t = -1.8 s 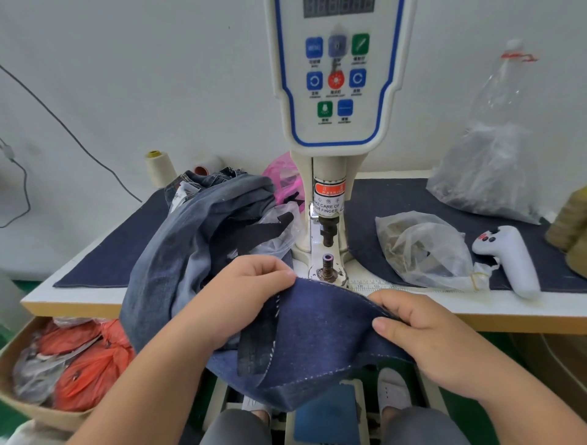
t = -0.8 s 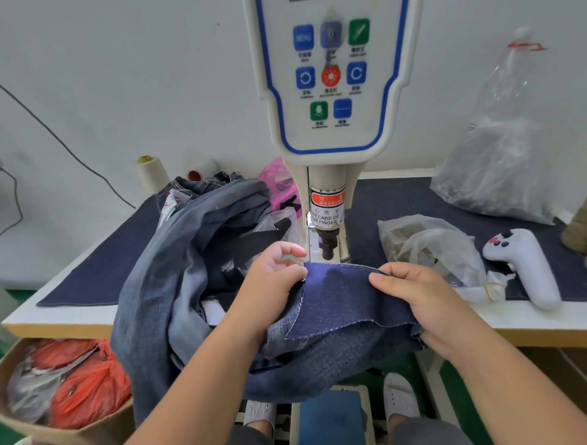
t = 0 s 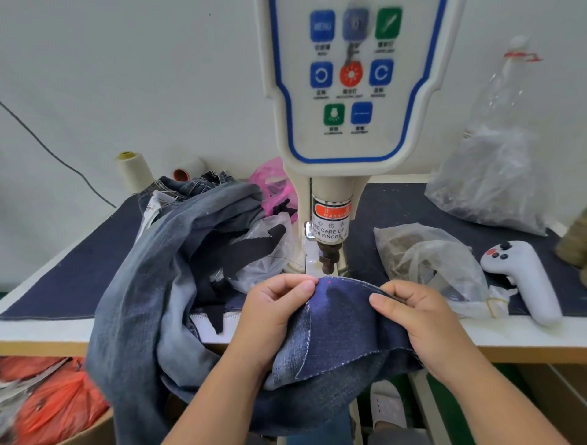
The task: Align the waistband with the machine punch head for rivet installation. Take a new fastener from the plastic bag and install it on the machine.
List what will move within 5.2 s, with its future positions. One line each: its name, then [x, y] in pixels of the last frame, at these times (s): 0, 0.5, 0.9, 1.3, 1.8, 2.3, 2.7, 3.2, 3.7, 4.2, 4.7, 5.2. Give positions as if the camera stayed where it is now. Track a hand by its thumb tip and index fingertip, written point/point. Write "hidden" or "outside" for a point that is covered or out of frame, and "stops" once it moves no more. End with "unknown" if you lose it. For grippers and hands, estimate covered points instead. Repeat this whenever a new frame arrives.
blue denim jeans: [179, 303] [172, 303] [168, 302] [170, 306] [175, 307] [174, 305] [175, 306] [178, 306] [176, 308] [161, 297] [150, 284] [150, 284]
left hand: [315, 287]/[320, 285] [312, 288]/[308, 272] [317, 290]/[290, 291] [312, 290]/[280, 296] [312, 292]/[281, 297] [312, 291]/[281, 297] [312, 292]/[279, 296] [310, 289]/[277, 294] [309, 290]/[280, 298] [294, 360]/[285, 356] [292, 312]/[286, 315] [271, 237]/[277, 239]
right hand: [374, 299]/[368, 311] [376, 296]/[371, 313] [367, 299]/[375, 315] [378, 296]/[376, 311] [376, 293]/[373, 309] [379, 293]/[376, 310] [378, 292]/[374, 309] [379, 292]/[375, 310] [379, 295]/[373, 312] [328, 387]/[337, 394] [425, 275]/[412, 285] [416, 273]/[413, 288]

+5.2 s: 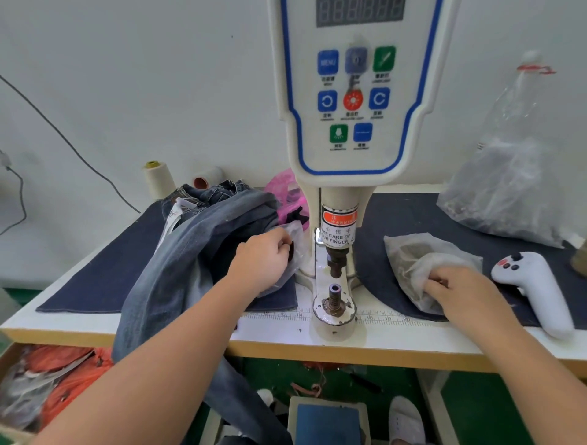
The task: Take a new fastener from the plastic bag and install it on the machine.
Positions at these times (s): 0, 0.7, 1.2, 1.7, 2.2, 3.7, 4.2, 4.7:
dark fabric strip: hidden hidden hidden [295, 299] [298, 314] stops
small clear bag of silver fasteners: [289, 260] [280, 264] [277, 267] [268, 259] [281, 239] [280, 257] [269, 254] [262, 254]
left hand: [283, 242]/[290, 245] [272, 257]/[271, 255] [280, 243]/[280, 246] [297, 259]/[312, 244] [283, 244]/[287, 228] [268, 262]/[271, 265] [249, 248]/[245, 246] [242, 255]/[241, 249]
right hand: [424, 281]/[421, 296] [426, 292]/[428, 306] [429, 283]/[426, 286] [437, 282]/[425, 284] [435, 279]/[429, 279] [438, 286]/[429, 288] stops

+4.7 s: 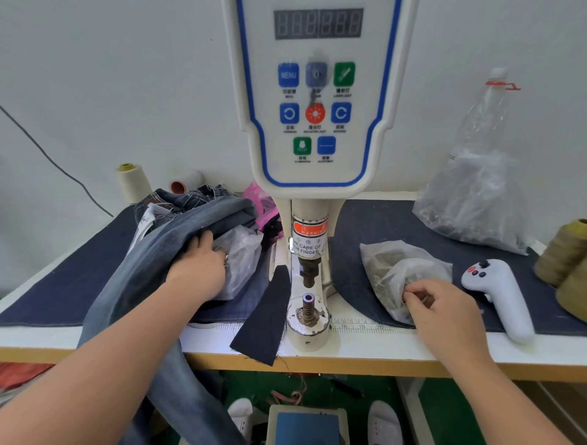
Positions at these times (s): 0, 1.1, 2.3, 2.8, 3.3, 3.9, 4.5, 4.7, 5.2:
small clear bag of silver fasteners: [238, 261] [250, 267] [240, 268] stops
small silver rivet: hidden hidden [290, 275] [297, 288] [306, 292] [308, 295] stops
small brass rivet cap: hidden hidden hidden hidden hidden hidden [323, 297] [313, 290] [308, 288]
left hand: [217, 263]/[217, 256] [236, 267]/[238, 267] [289, 271]/[288, 287] [294, 283]/[295, 303] [300, 285]/[297, 302] [304, 285]/[297, 305] [306, 295]/[296, 317] [305, 300]/[295, 322] [293, 314]/[285, 337]
right hand: [411, 294]/[403, 296] [411, 294]/[403, 295] [416, 289]/[410, 285] [416, 291]/[409, 287] [415, 291]/[409, 289] [414, 290]/[408, 290] [323, 292]/[321, 284] [313, 290]/[312, 285] [306, 292]/[311, 278]

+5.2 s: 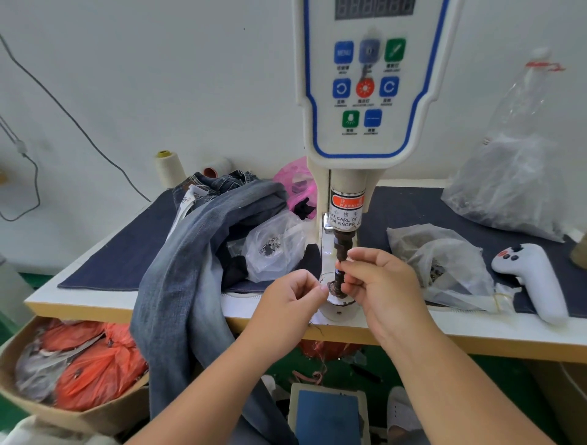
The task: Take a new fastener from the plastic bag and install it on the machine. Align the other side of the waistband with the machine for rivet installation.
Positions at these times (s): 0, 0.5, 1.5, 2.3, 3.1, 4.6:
blue denim jeans: [186, 284] [186, 284] [178, 279] [233, 291] [239, 307] [235, 295]
left hand: [327, 285]/[320, 304] [288, 307]/[282, 320] [240, 350]/[240, 350] [223, 251]/[227, 241] [240, 255]/[245, 256] [333, 302]/[337, 303]
right hand: [338, 266]/[343, 253] [341, 268]/[348, 252] [358, 277]/[361, 259] [378, 389]/[381, 376] [339, 384]/[336, 365] [385, 346]/[387, 315]

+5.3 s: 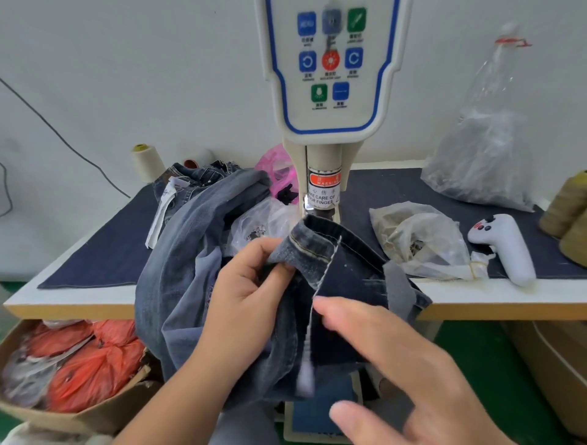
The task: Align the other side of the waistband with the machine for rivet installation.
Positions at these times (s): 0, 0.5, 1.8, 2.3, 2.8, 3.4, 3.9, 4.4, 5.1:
blue denim jeans: [209, 273] [214, 278] [206, 258] [213, 261] stops
left hand: [295, 259]/[304, 256] [316, 270]/[328, 269] [294, 244]/[288, 256] [297, 244]/[295, 252] [295, 243]/[287, 257] [296, 246]/[289, 259] [298, 248]/[292, 258] stops
right hand: [340, 326]/[311, 385] [329, 339]/[326, 275] [354, 267]/[365, 284] [346, 250]/[357, 262] [348, 250]/[354, 267] [352, 251]/[357, 268] [352, 249]/[352, 267] stops

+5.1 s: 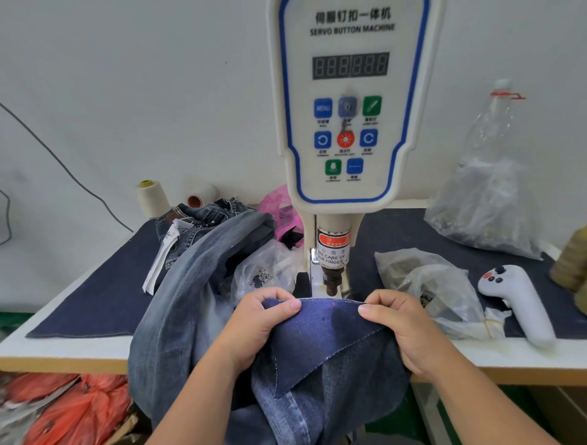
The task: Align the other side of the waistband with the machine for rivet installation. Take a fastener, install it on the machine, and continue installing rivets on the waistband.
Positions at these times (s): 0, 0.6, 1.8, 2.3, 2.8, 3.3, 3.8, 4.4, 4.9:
blue denim jeans: [213, 321] [212, 322] [209, 323] [209, 322] [210, 319] [202, 312] [194, 314] [186, 300] [186, 300]
small brass rivet cap: hidden hidden hidden [331, 304] [331, 303] [343, 340] [347, 376] hidden hidden
left hand: [303, 305]/[296, 313] [298, 311]/[297, 312] [295, 313]/[295, 313] [294, 311]/[295, 311] [296, 309]/[293, 311] [310, 324]/[306, 335] [286, 368]/[306, 347] [255, 284]/[266, 285] [259, 278]/[262, 284]
right hand: [358, 310]/[362, 322] [366, 313]/[364, 321] [364, 310]/[361, 322] [364, 310]/[362, 322] [362, 308]/[361, 322] [360, 353]/[366, 366] [366, 405]/[353, 388] [454, 312]/[432, 310] [431, 300]/[428, 299]

